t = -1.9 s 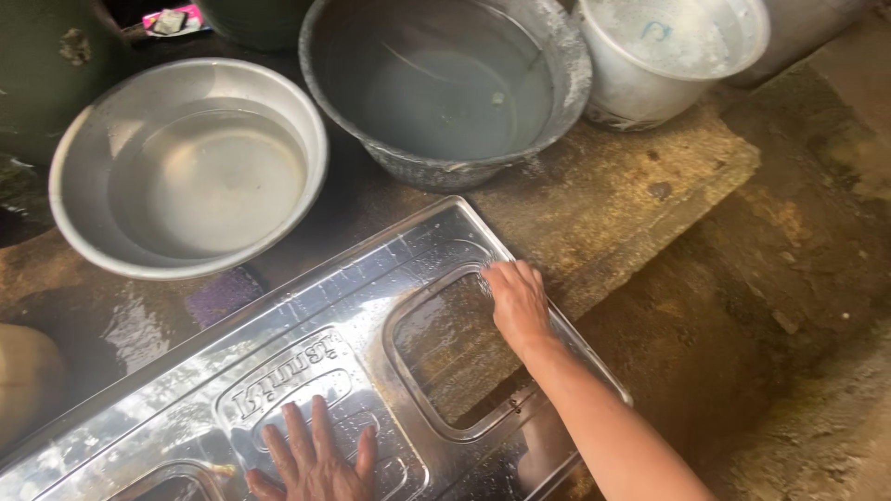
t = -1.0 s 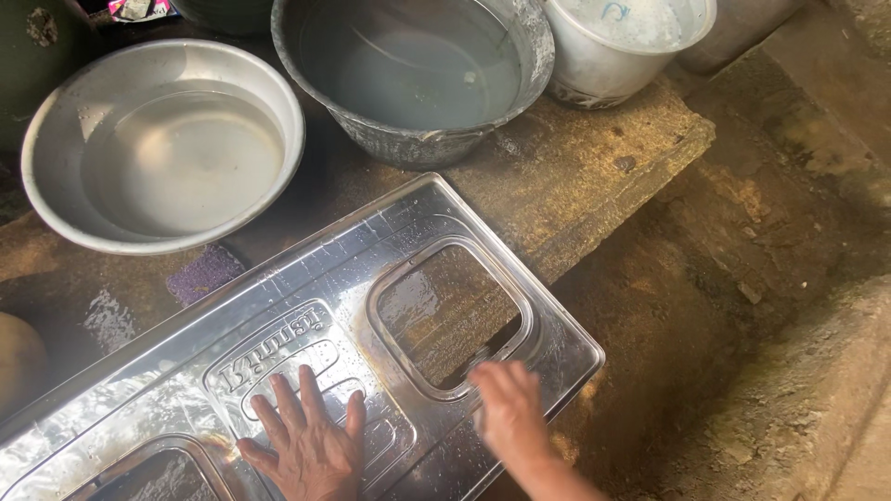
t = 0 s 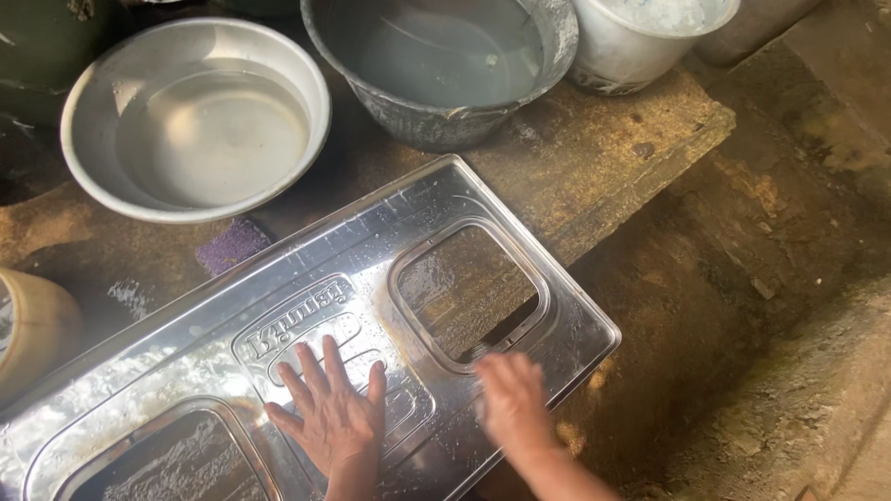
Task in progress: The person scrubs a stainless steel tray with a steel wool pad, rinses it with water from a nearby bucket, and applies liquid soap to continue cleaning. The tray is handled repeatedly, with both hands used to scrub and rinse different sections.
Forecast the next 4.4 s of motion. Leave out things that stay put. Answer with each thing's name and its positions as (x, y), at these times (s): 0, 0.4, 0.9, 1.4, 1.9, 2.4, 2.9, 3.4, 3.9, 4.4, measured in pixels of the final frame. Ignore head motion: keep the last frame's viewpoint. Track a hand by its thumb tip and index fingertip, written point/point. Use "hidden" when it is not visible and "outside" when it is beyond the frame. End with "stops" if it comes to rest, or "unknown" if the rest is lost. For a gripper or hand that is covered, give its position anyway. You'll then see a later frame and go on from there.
steel wool pad: (482, 379) (471, 387) (402, 340) (326, 367) (343, 376) stops
green soap bottle with red pump: hidden hidden outside outside outside outside outside outside (109, 300) outside
left hand: (375, 369)/(321, 342) (373, 373)/(322, 343) (362, 370)/(326, 340) (245, 413)/(182, 401) outside outside outside outside (77, 410)/outside outside
right hand: (483, 396)/(479, 368) (475, 415)/(462, 389) (406, 360)/(388, 329) (336, 394)/(314, 335) (235, 452)/(213, 386) (226, 470)/(221, 408) (238, 475)/(231, 410) (202, 497)/(190, 432) (270, 424)/(287, 370) outside/(497, 434)

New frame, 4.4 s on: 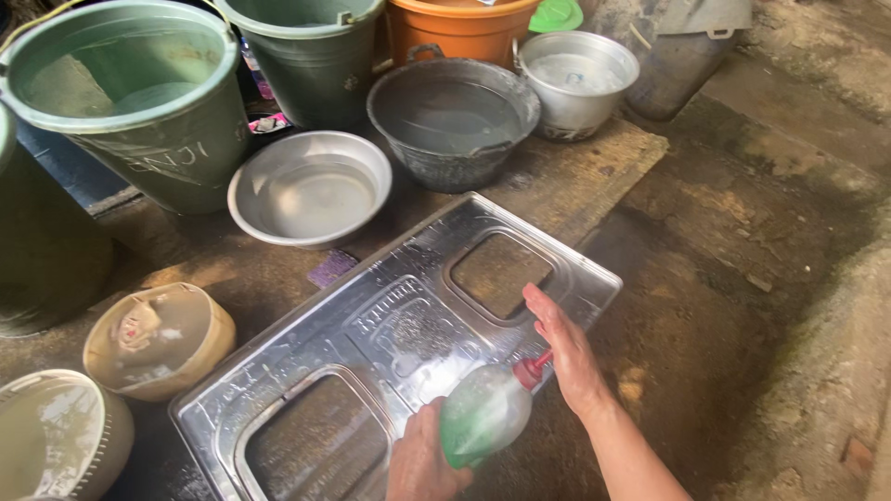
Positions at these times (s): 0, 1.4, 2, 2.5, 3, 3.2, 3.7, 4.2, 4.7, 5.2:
green soap bottle with red pump: (486, 411) (492, 401) (488, 410) (529, 403) (577, 374) (588, 362) (604, 348) (602, 361) (495, 391) (318, 452)
left hand: (466, 469)/(438, 396) (483, 461)/(446, 391) (472, 478)/(438, 404) (518, 468)/(488, 397) (577, 435)/(536, 364) (589, 422)/(546, 353) (605, 402)/(564, 337) (607, 425)/(561, 353) (507, 467)/(457, 404) outside/(280, 471)
right hand: (556, 309)/(531, 287) (523, 310)/(511, 283) (522, 321)/(513, 295) (576, 322)/(567, 301) (625, 290)/(619, 277) (632, 281)/(629, 268) (648, 268)/(646, 253) (654, 268)/(643, 259) (510, 287)/(500, 272) (268, 367)/(273, 347)

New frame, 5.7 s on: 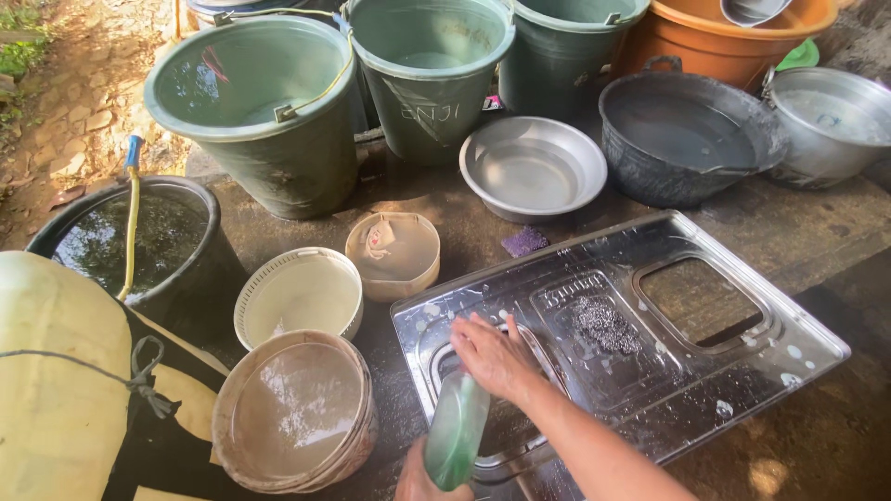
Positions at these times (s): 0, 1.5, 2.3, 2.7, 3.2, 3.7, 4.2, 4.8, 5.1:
green soap bottle with red pump: (457, 423) outside outside outside outside (681, 490) (746, 442) (732, 392) (687, 374)
left hand: (463, 473)/(432, 421) outside outside outside outside outside/(640, 486) outside/(700, 426) (744, 465)/(699, 393) (703, 436)/(653, 362)
right hand: (458, 330)/(455, 322) outside outside outside (704, 462)/(697, 426) (730, 404)/(717, 371) (809, 335)/(799, 305) (786, 312)/(791, 296) (730, 276)/(747, 242)

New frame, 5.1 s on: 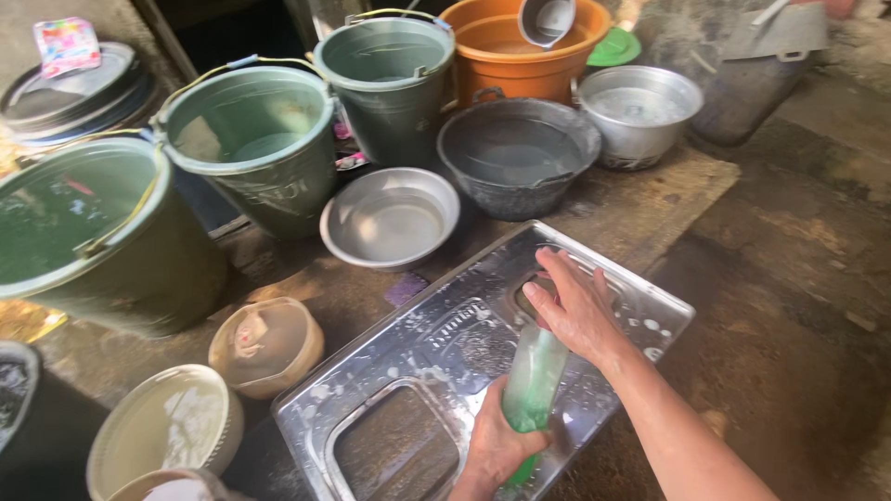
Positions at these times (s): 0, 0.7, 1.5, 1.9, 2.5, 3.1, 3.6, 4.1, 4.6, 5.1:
steel wool pad: (483, 345) (483, 345) (463, 398) (428, 358) (413, 353) (415, 357) (393, 377) (415, 360) hidden hidden
green soap bottle with red pump: (533, 381) (190, 349) (208, 331) stops
left hand: (550, 436)/(509, 378) (254, 331)/(194, 342) (402, 412)/(372, 381) (366, 422)/(336, 405) (357, 428)/(336, 408) (342, 429)/(324, 411) (316, 452)/(291, 432) stops
right hand: (531, 290)/(544, 256) (488, 371)/(487, 329) (478, 412)/(456, 388) (443, 367)/(422, 353) (436, 366)/(412, 351) (429, 368)/(407, 357) (396, 384)/(377, 379) (412, 371)/(400, 366) (405, 381)/(387, 381) (342, 369)/(336, 362)

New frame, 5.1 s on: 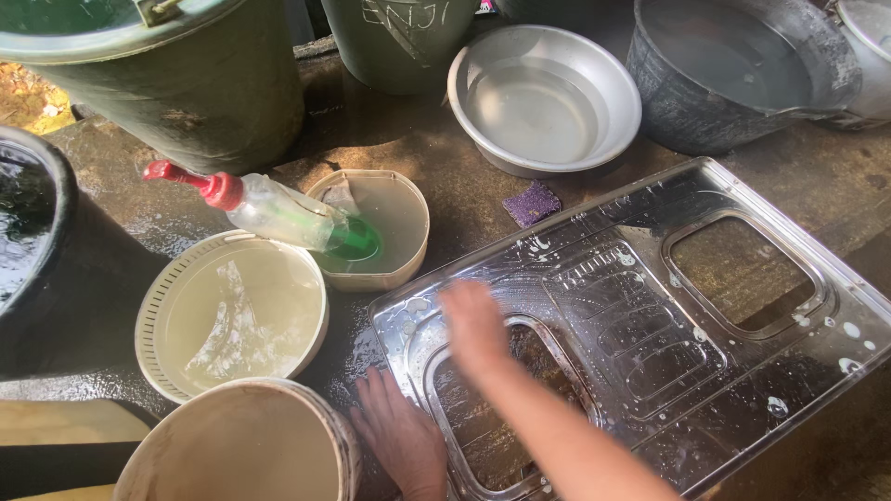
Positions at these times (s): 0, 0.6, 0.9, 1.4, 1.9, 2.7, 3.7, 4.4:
steel wool pad: hidden hidden hidden (405, 369) (453, 462) (427, 404) (457, 472) hidden
right hand: (451, 309)/(444, 297) (493, 287)/(485, 271) (453, 327)/(432, 301) (425, 401)/(406, 382) outside/(453, 469) (439, 442)/(423, 412) outside/(455, 480) (436, 394)/(429, 386)

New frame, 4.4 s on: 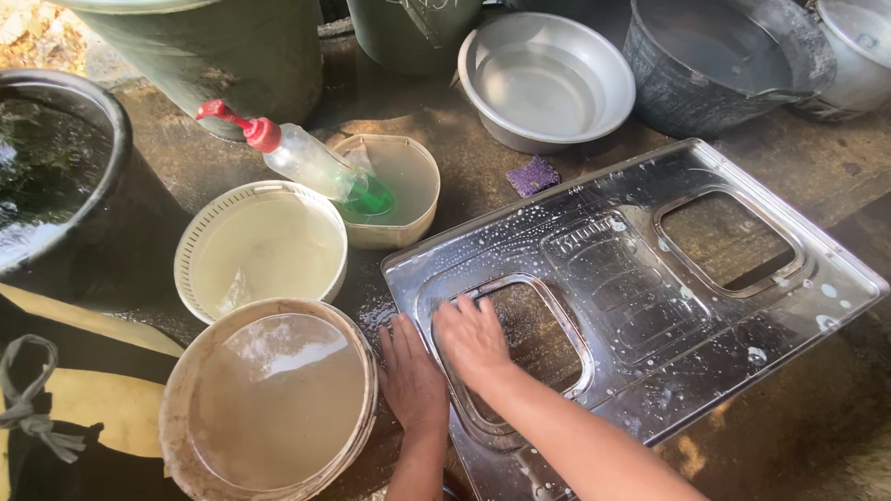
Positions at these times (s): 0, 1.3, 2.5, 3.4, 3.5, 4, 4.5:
steel wool pad: hidden hidden (556, 297) (625, 365) (609, 347) (563, 287) hidden
left hand: (423, 346)/(402, 316) (428, 350)/(419, 322) (429, 360)/(434, 322) (431, 363)/(434, 323) (431, 361)/(433, 323) (433, 359)/(436, 321) (428, 351)/(425, 319)
right hand: (451, 337)/(444, 331) (471, 298)/(451, 278) (583, 335)/(554, 303) (640, 404)/(620, 361) (635, 385)/(609, 346) (584, 311)/(558, 290) (483, 320)/(469, 311)

